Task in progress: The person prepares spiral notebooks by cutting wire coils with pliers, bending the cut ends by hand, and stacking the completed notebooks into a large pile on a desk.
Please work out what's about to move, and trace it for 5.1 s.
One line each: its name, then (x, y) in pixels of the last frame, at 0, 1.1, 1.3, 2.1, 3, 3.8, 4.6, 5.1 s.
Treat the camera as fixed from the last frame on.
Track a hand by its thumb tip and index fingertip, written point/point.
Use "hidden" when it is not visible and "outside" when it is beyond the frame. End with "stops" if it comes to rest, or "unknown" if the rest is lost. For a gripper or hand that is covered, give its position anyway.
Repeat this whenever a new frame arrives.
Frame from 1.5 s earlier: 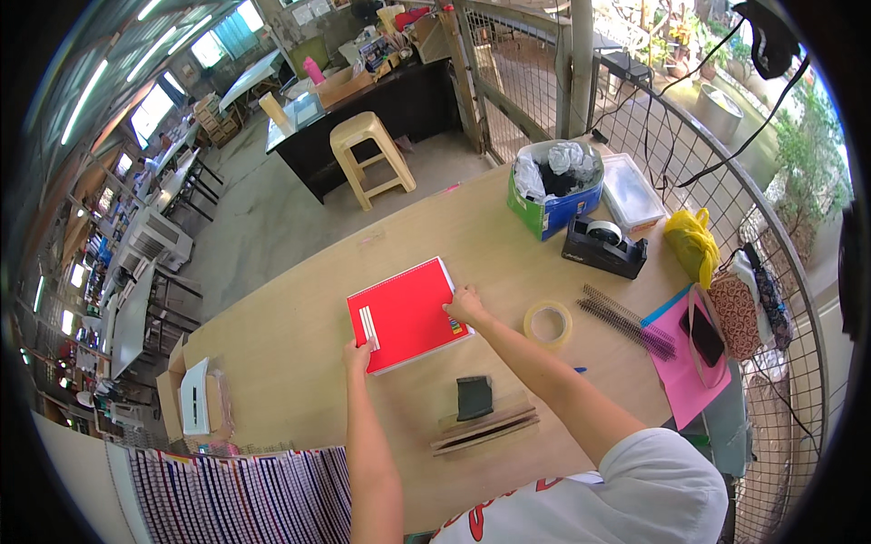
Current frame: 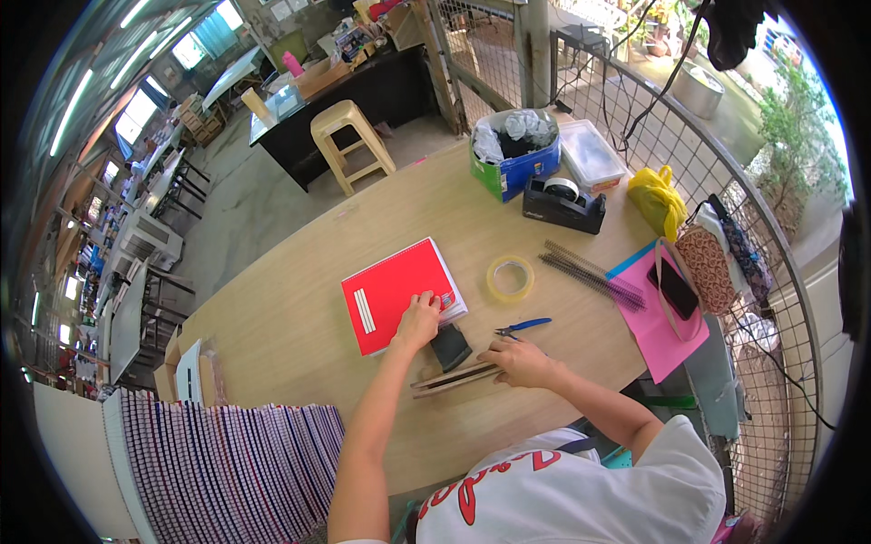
red notebook: (400, 294) (398, 294) (397, 295) (396, 289) (390, 377) (429, 405) (426, 410) (430, 412)
wire spiral coil: hidden hidden hidden hidden (585, 305) (596, 276) (540, 353) (545, 349)
left hand: (439, 317)/(437, 300) (436, 321)/(436, 308) (432, 312)/(430, 313) (425, 317)/(409, 283) (381, 396)/(367, 384) (495, 382)/(484, 361) (490, 390)/(495, 382) (492, 405)/(500, 400)
right hand: (498, 383)/(483, 359) (491, 316)/(495, 301) (487, 311)/(490, 294) (425, 270)/(427, 259) (450, 367)/(444, 339) (566, 276)/(567, 267) (529, 358)/(514, 355) (519, 390)/(510, 387)

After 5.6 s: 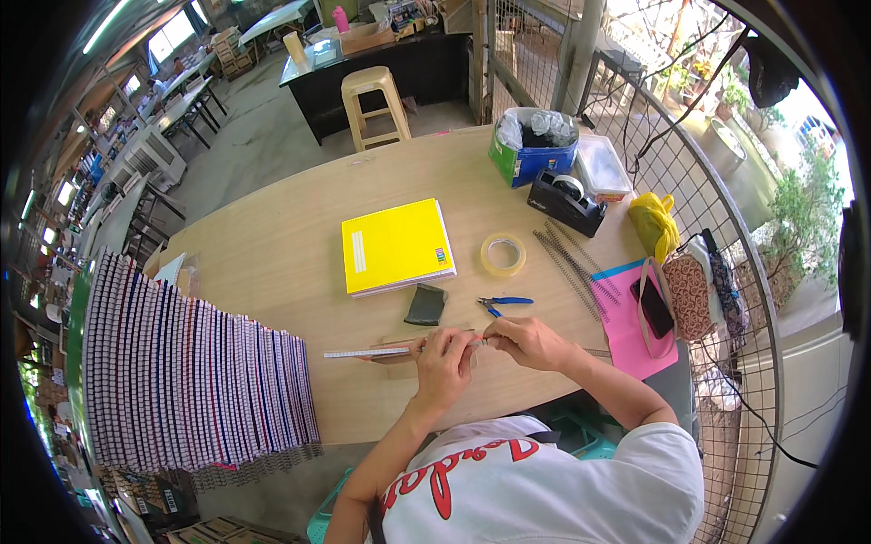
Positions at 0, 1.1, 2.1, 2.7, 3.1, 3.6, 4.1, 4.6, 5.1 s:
red notebook: (400, 352) (399, 349) (399, 348) (412, 348) (418, 348) stops
dark green rubber pad: (426, 305) (456, 298) (469, 321) (438, 331) (422, 332) (398, 313) (374, 332) (370, 328) (392, 327)
wire spiral coil: (547, 348) (521, 325) (511, 330) (482, 340) (458, 350) (439, 334) (433, 340) (420, 338) (417, 335)
left hand: (470, 347)/(473, 340) (469, 347)/(461, 337) (466, 346)/(437, 316) (427, 344)/(399, 327) (398, 343)/(357, 335) (399, 348)/(354, 335) (395, 345)/(345, 328) (360, 346)/(326, 329) (360, 344)/(347, 334)
right hand: (493, 355)/(487, 333) (472, 308)/(456, 302) (474, 326)/(460, 317) (448, 324)/(435, 319) (433, 326)/(420, 321) (407, 325)/(395, 307) (388, 336)/(373, 329) (382, 332)/(376, 329) (490, 321)/(494, 294)

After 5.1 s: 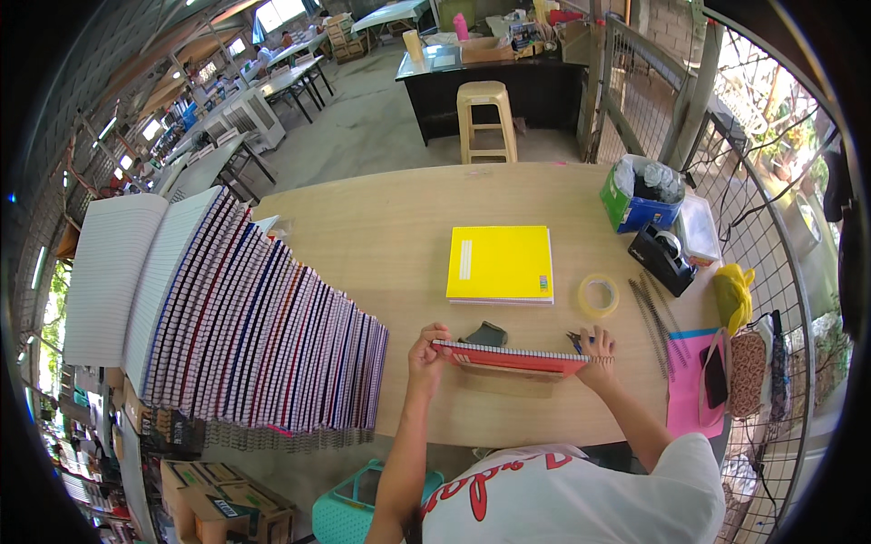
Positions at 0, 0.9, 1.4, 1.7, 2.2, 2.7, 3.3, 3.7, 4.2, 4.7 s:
red notebook: (510, 360) (516, 360) (514, 356) (502, 368) (450, 391) (115, 219) (165, 262) (168, 272) (161, 280) (165, 261)
blue-handled pliers: (580, 341) (441, 297) (461, 324) (459, 363) (395, 447) (126, 46) (205, 164) (201, 189) (198, 189) (551, 307)
wire spiral coil: (521, 352) (524, 351) (517, 340) (482, 319) (377, 255) (216, 151) (205, 246) (193, 278) (185, 287) (180, 267)
green spiral notebook: (163, 279) (163, 279) (163, 279) (163, 279) (195, 255) (164, 316) hidden hidden hidden hidden
left hand: (453, 347)/(444, 334) (454, 341)/(451, 323) (461, 342)/(454, 326) (383, 424)/(341, 408) (117, 330)/(124, 317) (109, 331)/(120, 314) (107, 322)/(124, 305) (117, 325)/(122, 309) (114, 329)/(118, 312) (433, 346)/(423, 326)
right hand: (572, 356)/(582, 331) (455, 328)/(447, 323) (476, 335)/(479, 314) (480, 357)/(461, 330) (488, 370)/(414, 344) (121, 55)/(131, 42) (208, 171)/(237, 154) (194, 196)/(209, 158) (203, 211)/(212, 187) (542, 323)/(552, 299)

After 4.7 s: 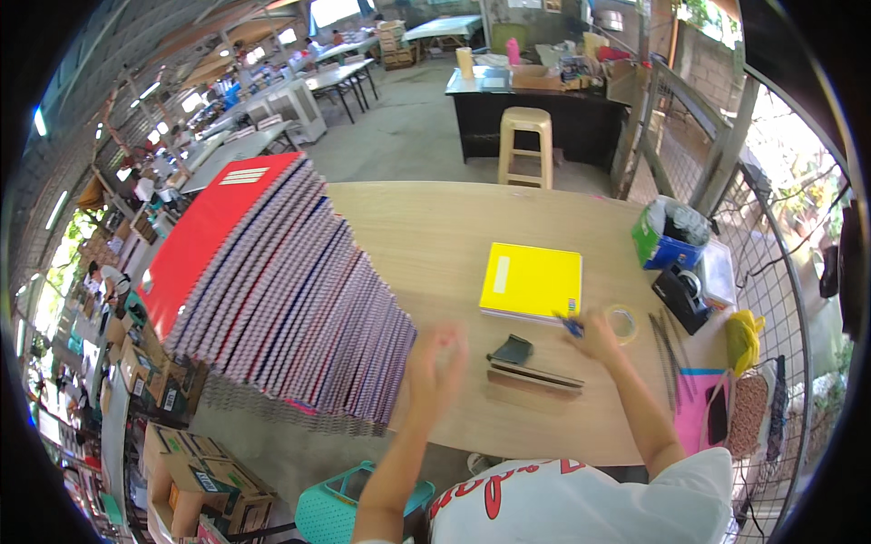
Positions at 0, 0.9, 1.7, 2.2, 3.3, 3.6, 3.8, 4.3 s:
yellow notebook: (532, 282) (541, 271) (457, 345) (524, 367) stops
blue-handled pliers: (570, 325) (592, 361) stops
wire spiral coil: hidden hidden hidden hidden (626, 370) (629, 380) (626, 384) (619, 388)
left hand: (463, 349)/(455, 328) (481, 286)/(474, 274) (419, 357)/(410, 340) (473, 378)/(447, 345) (589, 379)/(584, 370) (579, 385)/(583, 381) stops
right hand: (560, 340)/(570, 320) (584, 318)/(610, 297) (500, 356)/(502, 344) (552, 393)/(557, 373) (619, 373)/(610, 358) (607, 382)/(601, 373) (599, 385)/(595, 375) (595, 392)/(594, 371)

